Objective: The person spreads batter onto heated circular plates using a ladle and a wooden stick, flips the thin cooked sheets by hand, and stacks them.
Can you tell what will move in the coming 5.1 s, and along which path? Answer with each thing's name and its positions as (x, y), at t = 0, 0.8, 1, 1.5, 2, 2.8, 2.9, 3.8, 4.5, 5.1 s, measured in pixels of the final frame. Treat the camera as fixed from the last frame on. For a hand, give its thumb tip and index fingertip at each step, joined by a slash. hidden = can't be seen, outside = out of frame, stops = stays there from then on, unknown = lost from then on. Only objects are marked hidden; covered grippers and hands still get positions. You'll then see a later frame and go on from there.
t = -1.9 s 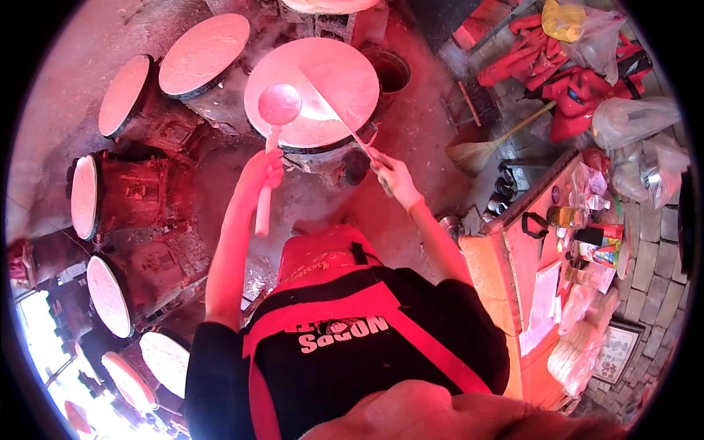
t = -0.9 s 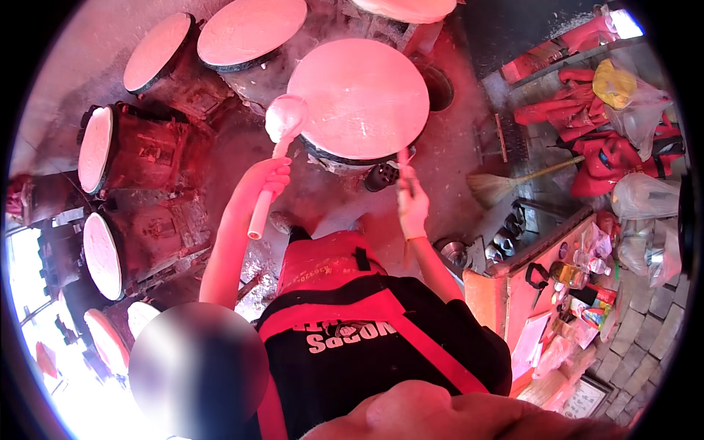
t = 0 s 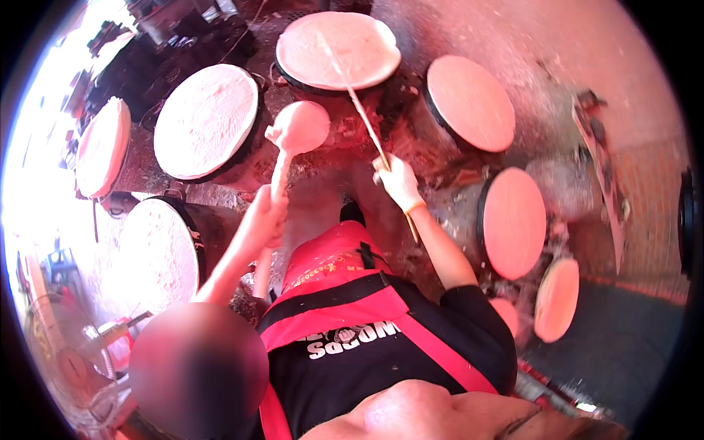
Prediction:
long-handled ladle: (280, 176) (209, 163) (184, 200) (122, 275) (110, 271) outside outside (353, 17) (312, 87) (280, 133)
long flat wooden stick: (368, 126) outside outside (81, 73) (140, 110) outside (389, 8) (386, 60) (373, 60) (363, 58)
thin round cooked sheet: (337, 49) (322, 20) (266, 24) (78, 153) (105, 145) stops
left hand: (288, 201)/(285, 199) (212, 173)/(223, 167) (186, 209)/(197, 199) (125, 277)/(131, 273) (113, 274)/(118, 271) (301, 3)/outside outside (359, 23)/(353, 20) (322, 92)/(321, 99) (302, 133)/(301, 138)
right hand: (378, 162)/(378, 167) (315, 7)/(319, 10) outside/(238, 5) (72, 77)/(73, 79) (134, 124)/(139, 126) (417, 40)/(406, 21) (419, 36)/(410, 19) (385, 64)/(384, 59) (377, 67)/(375, 62) (375, 65)/(370, 62)

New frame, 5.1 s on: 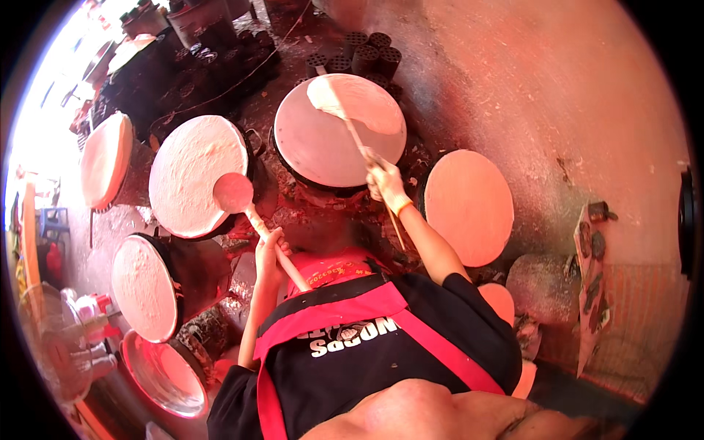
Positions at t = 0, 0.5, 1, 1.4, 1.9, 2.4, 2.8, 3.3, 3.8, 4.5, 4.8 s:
long-handled ladle: (260, 225) (282, 259) (285, 279) (280, 277) (249, 258) (216, 306) (233, 293) (267, 280) (300, 255) stops
long flat wooden stick: (361, 148) (360, 155) (364, 145) (366, 165) (377, 204) (276, 157) (332, 195) (362, 193) (369, 198) (390, 181) (400, 187)
left hand: (279, 230)/(278, 233) (299, 255)/(300, 252) (300, 273)/(300, 269) (297, 275)/(296, 271) (264, 266)/(265, 262) (230, 319)/(230, 310) (247, 306)/(248, 296) (281, 292)/(281, 282) (315, 267)/(317, 263) (317, 262)/(322, 264) (314, 260)/(314, 258)
right hand: (371, 161)/(368, 153) (380, 167)/(373, 168) (399, 155)/(386, 152) (401, 176)/(388, 173) (395, 239)/(388, 228) (273, 157)/(276, 152) (329, 199)/(336, 188) (367, 197)/(362, 190) (385, 215)/(377, 209) (389, 179)/(389, 170) (397, 190)/(396, 182)

